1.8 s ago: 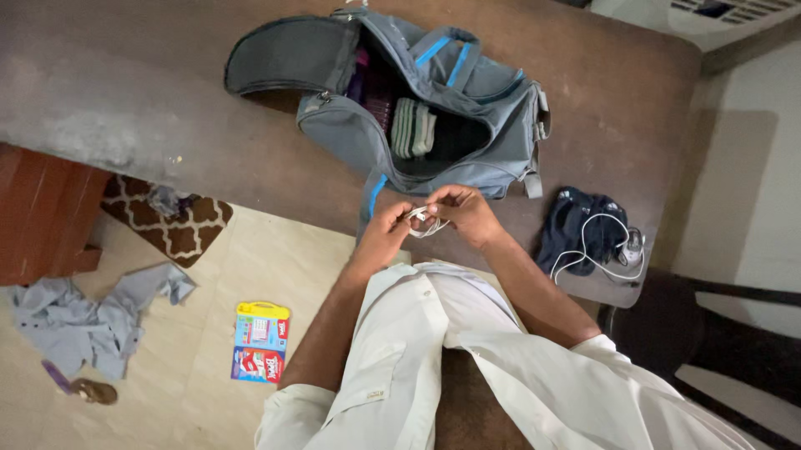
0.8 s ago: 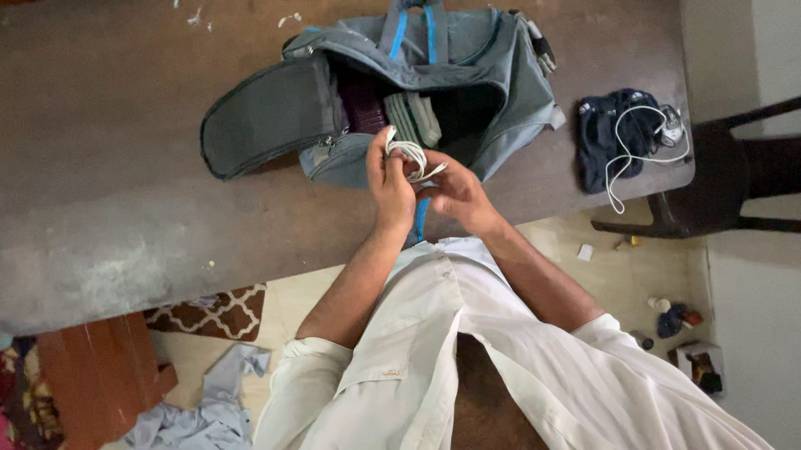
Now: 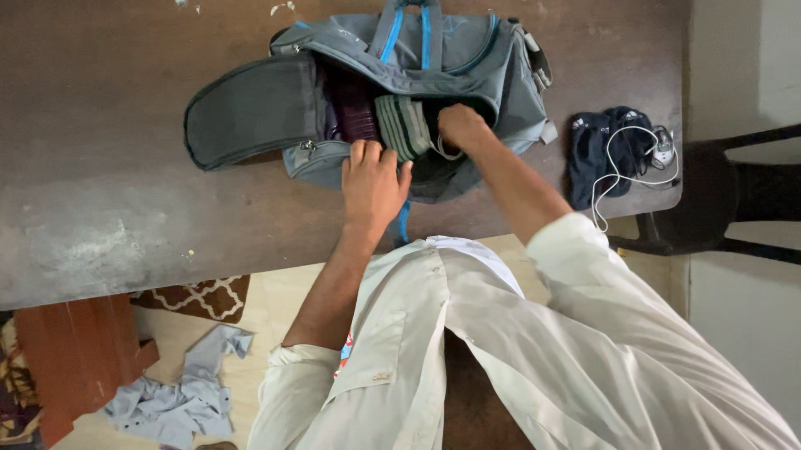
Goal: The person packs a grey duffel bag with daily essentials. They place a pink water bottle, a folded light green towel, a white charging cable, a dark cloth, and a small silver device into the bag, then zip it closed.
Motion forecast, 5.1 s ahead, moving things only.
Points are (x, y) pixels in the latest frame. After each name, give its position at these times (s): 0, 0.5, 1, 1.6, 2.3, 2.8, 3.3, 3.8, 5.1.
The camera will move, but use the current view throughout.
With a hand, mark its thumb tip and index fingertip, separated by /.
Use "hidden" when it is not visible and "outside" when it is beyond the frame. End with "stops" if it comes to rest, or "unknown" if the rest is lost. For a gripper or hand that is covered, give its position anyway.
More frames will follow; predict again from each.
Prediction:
white charging cable: (444, 146) (449, 87) (450, 80) (428, 87) (396, 90) (400, 97) stops
grey duffel bag with blue trim: (413, 106) (416, 101) (409, 106) (418, 110) (414, 101) (420, 114) (417, 124) stops
left hand: (410, 165)/(393, 163) (393, 163)/(382, 169) (389, 171)/(376, 178) (393, 172)/(383, 180) (365, 16)/outside (385, 68)/(375, 41) (447, 188)/(442, 165) (477, 233)/(481, 220) (639, 227)/(638, 218)
right hand: (446, 128)/(443, 118) (468, 67)/(468, 61) (461, 62)/(461, 63) (436, 58)/(435, 55) (408, 89)/(409, 82) (404, 105)/(398, 106) outside outside/(535, 432) (677, 236)/(654, 236)

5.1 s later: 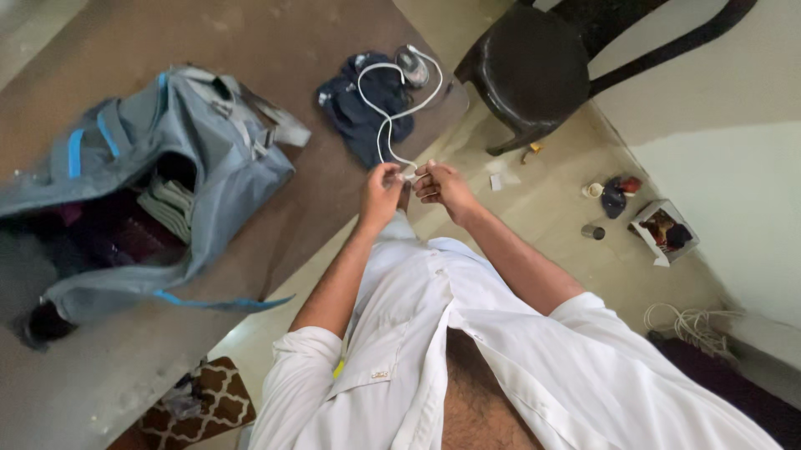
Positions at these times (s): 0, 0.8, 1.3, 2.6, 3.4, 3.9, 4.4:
white charging cable: (393, 112) (374, 124) (394, 116) (366, 332) (336, 343) (325, 359) (313, 334)
left hand: (402, 174)/(398, 166) (394, 162)/(387, 148) (374, 198)/(374, 198) (364, 399)/(369, 398) outside/(348, 444) outside outside/(306, 438)
right hand: (433, 162)/(420, 172) (405, 121)/(400, 111) (386, 182)/(380, 176) (367, 356)/(360, 361) (337, 357)/(329, 369) (335, 307)/(332, 314) (261, 365)/(245, 366)

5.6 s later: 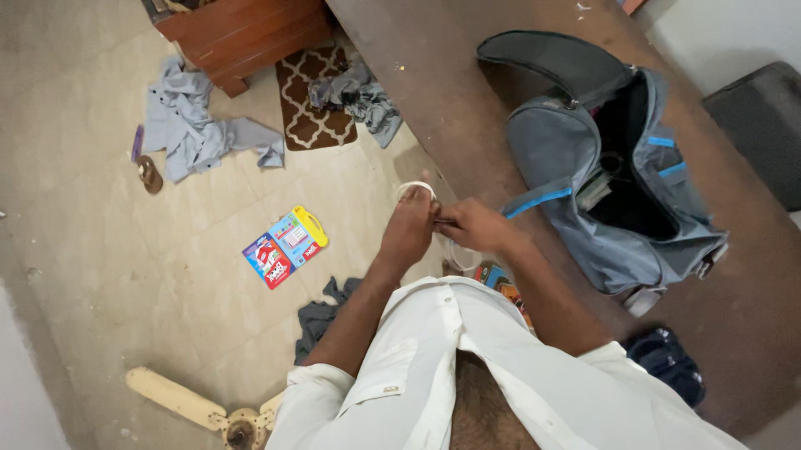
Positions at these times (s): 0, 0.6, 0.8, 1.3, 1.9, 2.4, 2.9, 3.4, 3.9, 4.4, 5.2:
white charging cable: (429, 210) (436, 210) (427, 205) (428, 200) (405, 168) (421, 199) (408, 197) (412, 154) (428, 137) (505, 124) (580, 105)
left hand: (431, 203)/(428, 189) (430, 204)/(441, 213) (418, 192)/(433, 196) (435, 202)/(432, 200) (405, 166)/(419, 158) (433, 206)/(432, 209) (398, 174)/(405, 193) (400, 133)/(404, 146) (427, 120)/(428, 127) (507, 98)/(507, 102) (585, 82)/(593, 83)
right hand: (437, 230)/(435, 224) (443, 202)/(438, 207) (432, 211)/(428, 216) (447, 211)/(449, 206) (423, 230)/(418, 227) (446, 215)/(446, 214) (412, 174)/(407, 175) (417, 151)/(408, 153) (426, 144)/(422, 140) (517, 122)/(519, 117) (585, 112)/(598, 100)

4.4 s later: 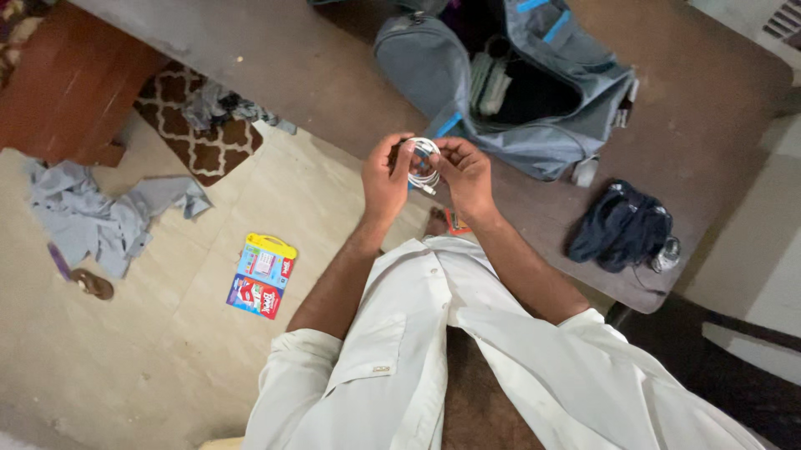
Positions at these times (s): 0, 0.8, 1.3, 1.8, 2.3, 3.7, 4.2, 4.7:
white charging cable: (423, 164) (483, 93) (520, 59) (523, 48) (500, 22) hidden hidden hidden
dark navy socks: (599, 222) (599, 222) (599, 222) (599, 222) (599, 222) (599, 222) (599, 222) (595, 193)
grey duffel bag with blue trim: (506, 81) (506, 81) (506, 81) (529, 49) (518, 42) (568, 50) stops
left hand: (409, 143)/(412, 141) (473, 67)/(482, 60) (527, 31)/(521, 24) outside outside (601, 234)/(605, 228) (645, 274)/(651, 268) (594, 229)/(582, 206)
right hand: (433, 155)/(432, 146) (493, 98)/(498, 76) (525, 53)/(523, 43) (528, 39)/(529, 41) (511, 26)/(524, 17) (602, 238)/(599, 233) (649, 279)/(648, 269) (617, 253)/(619, 247)

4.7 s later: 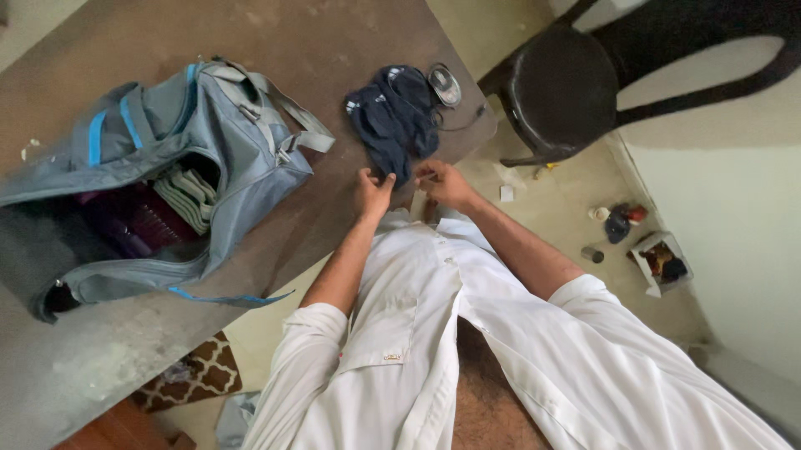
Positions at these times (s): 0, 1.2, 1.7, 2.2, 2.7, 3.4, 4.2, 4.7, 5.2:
dark navy socks: (378, 134) (389, 230) (337, 271) (288, 269) (214, 211) (228, 147) (231, 107) (226, 99) hidden
grey duffel bag with blue trim: (166, 185) (166, 185) (166, 185) (166, 185) (166, 185) (169, 130) (140, 124) (140, 126) (157, 124)
left hand: (394, 175)/(371, 168) (424, 279)/(390, 254) (366, 329)/(356, 304) (269, 307)/(252, 286) (154, 222)/(145, 217) (135, 96)/(132, 97) (90, 79)/(87, 71) (98, 90)/(87, 78) (205, 133)/(204, 112)
right hand: (417, 182)/(416, 172) (383, 225)/(375, 213) (311, 273)/(302, 262) (265, 279)/(258, 269) (204, 233)/(191, 211) (191, 142)/(194, 111) (211, 141)/(193, 104) (200, 134)/(181, 108) (211, 147)/(198, 129)

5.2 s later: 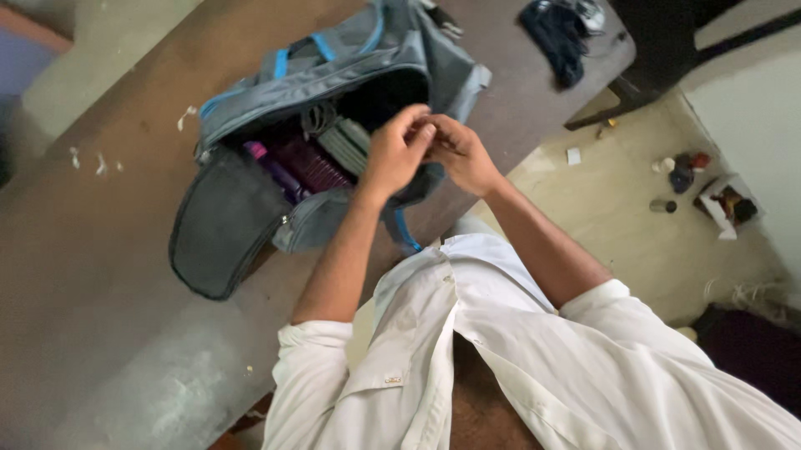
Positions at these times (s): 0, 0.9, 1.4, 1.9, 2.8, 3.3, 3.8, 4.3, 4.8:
dark navy socks: (554, 40) (571, 42) (530, 137) (446, 149) (384, 111) (387, 123) (407, 123) hidden hidden
left hand: (429, 131)/(424, 109) (549, 132)/(541, 124) (524, 115)/(526, 110) (428, 125)/(420, 114) (370, 76)/(362, 69) (352, 71)/(342, 66) (380, 112)/(378, 88) (432, 123)/(429, 112) (537, 159)/(537, 143)
right hand: (430, 146)/(421, 127) (559, 112)/(574, 81) (550, 154)/(559, 139) (504, 206)/(493, 189) (413, 161)/(401, 148) (404, 154)/(386, 132) (413, 165)/(414, 162) (442, 158)/(434, 145) (531, 163)/(529, 158)

